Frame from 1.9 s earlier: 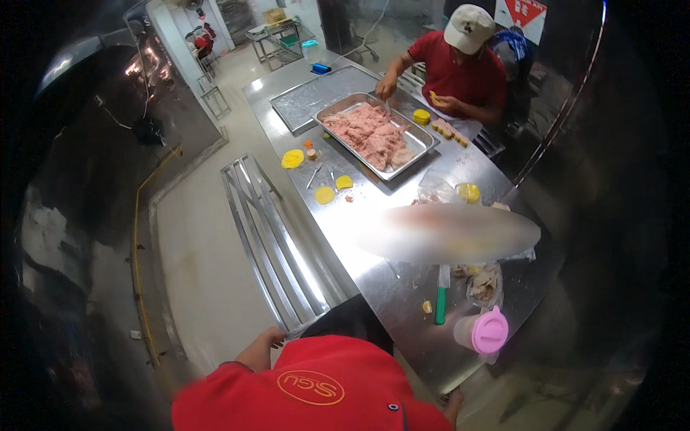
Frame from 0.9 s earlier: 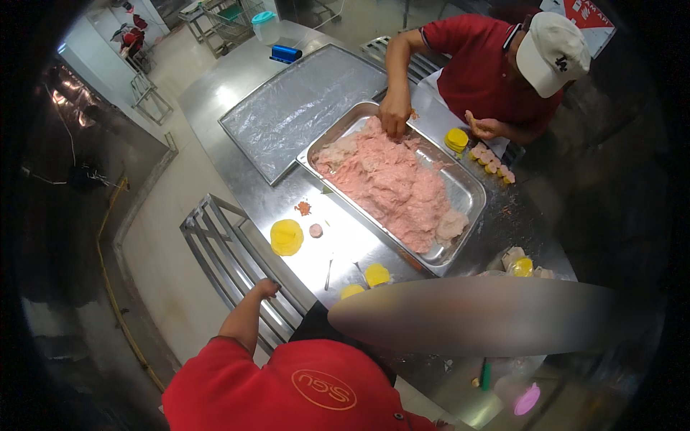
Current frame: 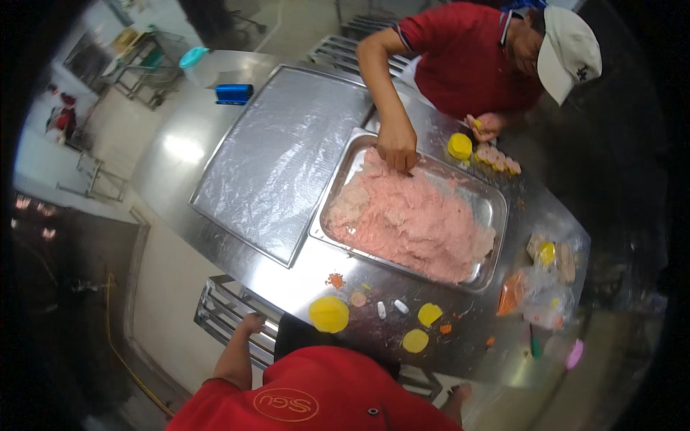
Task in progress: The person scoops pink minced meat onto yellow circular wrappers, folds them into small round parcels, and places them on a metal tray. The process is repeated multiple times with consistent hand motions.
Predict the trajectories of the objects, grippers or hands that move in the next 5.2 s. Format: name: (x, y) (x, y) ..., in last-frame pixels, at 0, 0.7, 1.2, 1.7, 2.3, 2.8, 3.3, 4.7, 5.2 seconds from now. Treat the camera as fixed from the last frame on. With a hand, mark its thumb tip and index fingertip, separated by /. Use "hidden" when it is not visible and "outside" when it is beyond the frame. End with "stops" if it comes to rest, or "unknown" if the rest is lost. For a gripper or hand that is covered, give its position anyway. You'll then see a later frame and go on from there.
yellow-wrapped meat dumpling: (359, 298) (359, 298) (359, 298) (359, 298) (359, 298) (359, 298) (354, 300) (353, 308) (291, 254)
left hand: (267, 326)/(265, 321) (203, 301)/(202, 302) (226, 307)/(227, 305) (259, 317)/(264, 313) (243, 272)/(242, 263) (234, 251)/(232, 245) (238, 255)/(239, 252) stops
right hand: (462, 377)/(458, 380) (349, 367)/(354, 359) (380, 383)/(386, 378) (408, 351)/(415, 350) (412, 369)/(417, 364) (366, 319)/(378, 303) (358, 301)/(361, 289) (354, 314)/(360, 296) (298, 263)/(289, 248)

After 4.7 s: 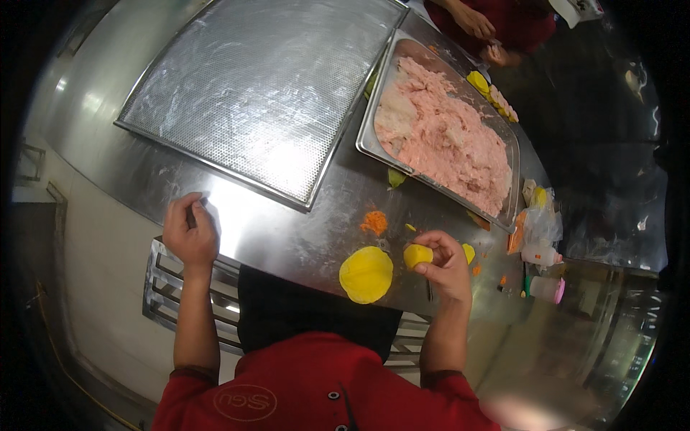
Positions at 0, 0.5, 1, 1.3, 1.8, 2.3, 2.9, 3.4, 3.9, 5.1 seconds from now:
yellow-wrapped meat dumpling: (417, 256) (315, 181) (300, 190) stops
yellow wrapper for a meat dumpling: hidden hidden hidden hidden hidden (360, 270) (347, 262) (339, 258) (363, 245) (387, 232)
small metal spreading knife: (428, 289) (428, 289) (428, 289) (428, 289) (428, 289) (418, 261) (454, 257) (472, 186) (472, 181) (395, 244)
left hand: (194, 202)/(198, 195) (201, 204)/(203, 199) (203, 208)/(207, 202) (202, 208)/(206, 201) (272, 240)/(275, 234) (353, 279)/(356, 270) (336, 235)/(341, 240) (342, 251)/(345, 242) (355, 230)/(367, 231) (369, 219)/(386, 208)
right hand: (416, 265)/(415, 239) (323, 196)/(309, 170) (318, 200)/(302, 186) (311, 197)/(299, 169) (450, 278)/(454, 277) (419, 268)/(423, 268) (456, 262)/(458, 254) (471, 201)/(471, 194) (472, 193)/(474, 180) (401, 265)/(406, 243)

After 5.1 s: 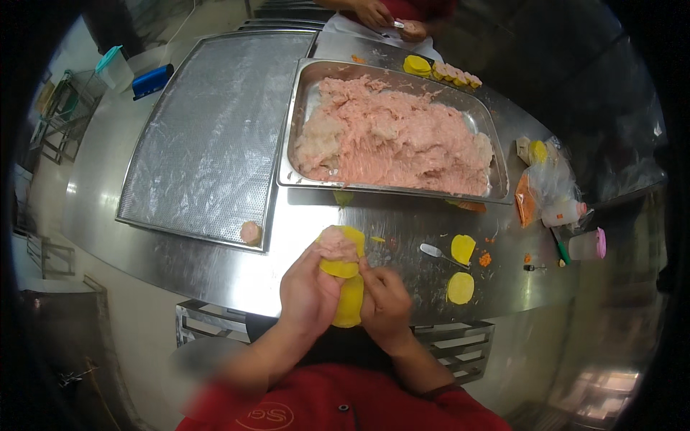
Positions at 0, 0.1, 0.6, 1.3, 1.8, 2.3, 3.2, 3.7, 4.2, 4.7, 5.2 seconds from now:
yellow wrapper for a meat dumpling: (342, 251) (331, 255) (336, 263) (338, 273) (337, 307) (336, 311) (339, 326) (341, 337) (344, 339) (338, 333) (353, 337)
small metal spreading knife: (357, 261) (353, 271) (351, 283) (361, 283) (362, 317) (361, 323) (372, 323) (357, 332) (363, 342) (373, 327) (377, 325)
left hand: (315, 244)/(336, 228) (307, 248)/(326, 234) (309, 257)/(332, 242) (313, 272)/(334, 247) (350, 319)/(348, 297) (351, 319)/(348, 299) (353, 329)/(353, 313) (355, 341)/(354, 325) (360, 341)/(356, 329) (360, 337)/(353, 327) (369, 342)/(364, 321)
right hand: (371, 280)/(362, 257) (375, 290)/(363, 272) (363, 292)/(354, 282) (378, 298)/(366, 280) (382, 325)/(364, 312) (392, 333)/(369, 322) (374, 317)/(391, 317) (358, 328)/(383, 325) (363, 336)/(385, 329) (366, 324)/(388, 323) (381, 320)/(392, 320)

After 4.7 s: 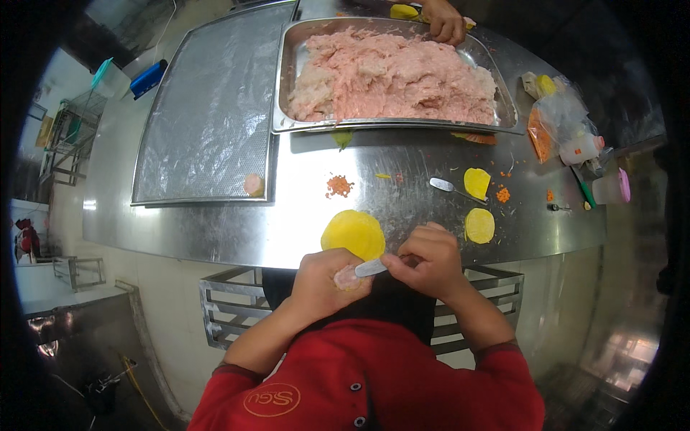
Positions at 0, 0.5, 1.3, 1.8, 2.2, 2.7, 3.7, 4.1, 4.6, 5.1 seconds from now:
yellow wrapper for a meat dumpling: (348, 278) (364, 280) (356, 282) (349, 284) (354, 278) (354, 285) (302, 248) (307, 250) (300, 231) (335, 261)
small metal spreading knife: (381, 265) (390, 264) (384, 282) (368, 270) (389, 276) (366, 273) (337, 77) (334, 87) (326, 160) (362, 255)
left hand: (372, 281)/(364, 269) (382, 286)/(374, 261) (374, 294)/(369, 276) (372, 285)/(367, 272) (374, 289)/(370, 271) (373, 285)/(364, 275) (324, 247)/(310, 239) (325, 248)/(313, 243) (325, 232)/(314, 225) (361, 265)/(351, 251)
right hand: (376, 264)/(400, 263) (393, 261)/(406, 261) (378, 274)/(395, 269) (372, 263)/(390, 262) (384, 270)/(399, 265) (371, 263)/(386, 259) (353, 84)/(355, 83) (347, 89)/(350, 90) (338, 164)/(335, 159) (386, 251)/(362, 240)

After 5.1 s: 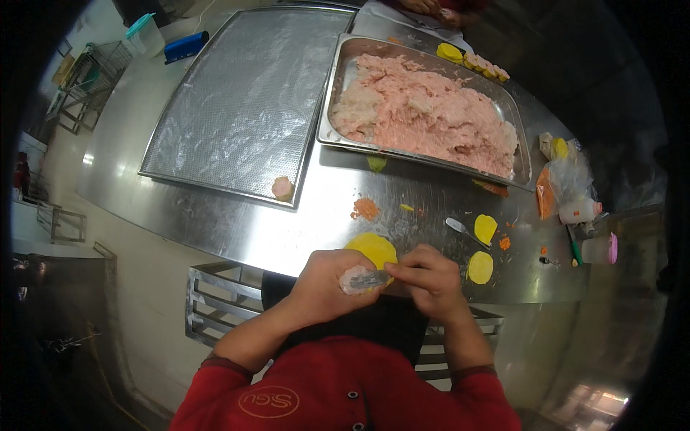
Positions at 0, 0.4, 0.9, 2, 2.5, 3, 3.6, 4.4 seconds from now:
yellow wrapper for a meat dumpling: (355, 280) (360, 289) (370, 288) (358, 299) (363, 296) (334, 286) (354, 271) (360, 282)
small metal spreading knife: (381, 278) (391, 277) (407, 279) (394, 287) (377, 287) (400, 217) (378, 268) (377, 271)
left hand: (379, 288)/(373, 273) (384, 297)/(377, 284) (380, 300)/(388, 272) (382, 309)/(377, 298) (380, 299)/(376, 287) (354, 292)/(350, 275) (372, 281)/(365, 268) (372, 289)/(368, 271)
right hand: (402, 278)/(386, 264) (409, 282)/(397, 268) (414, 281)/(414, 271) (393, 288)/(405, 281) (386, 280)/(397, 276) (407, 226)/(406, 217) (389, 272)/(383, 259) (396, 271)/(385, 262)

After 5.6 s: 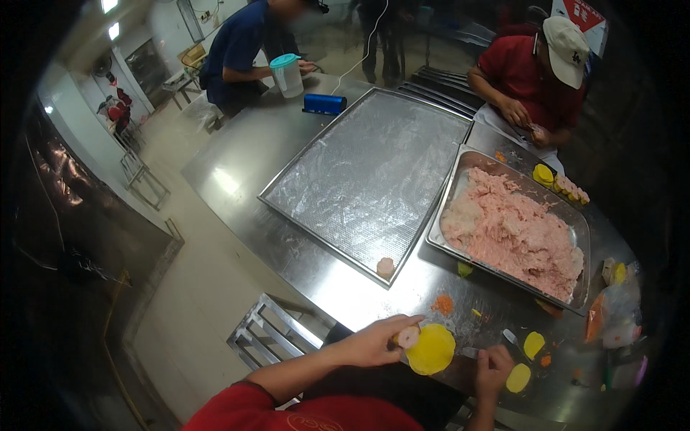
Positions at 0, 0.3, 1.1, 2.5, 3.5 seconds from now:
yellow wrapper for a meat dumpling: (408, 337) (385, 314) (372, 302) (368, 303) (362, 252)
left hand: (401, 353)/(422, 326) (386, 329)/(396, 310) (371, 320)/(377, 305) (372, 315)/(375, 298) (364, 261)/(365, 248)
right hand: (477, 354)/(481, 356) (488, 364)/(489, 369) (487, 365)/(489, 369) (489, 363)/(490, 368) (492, 362)/(492, 367)

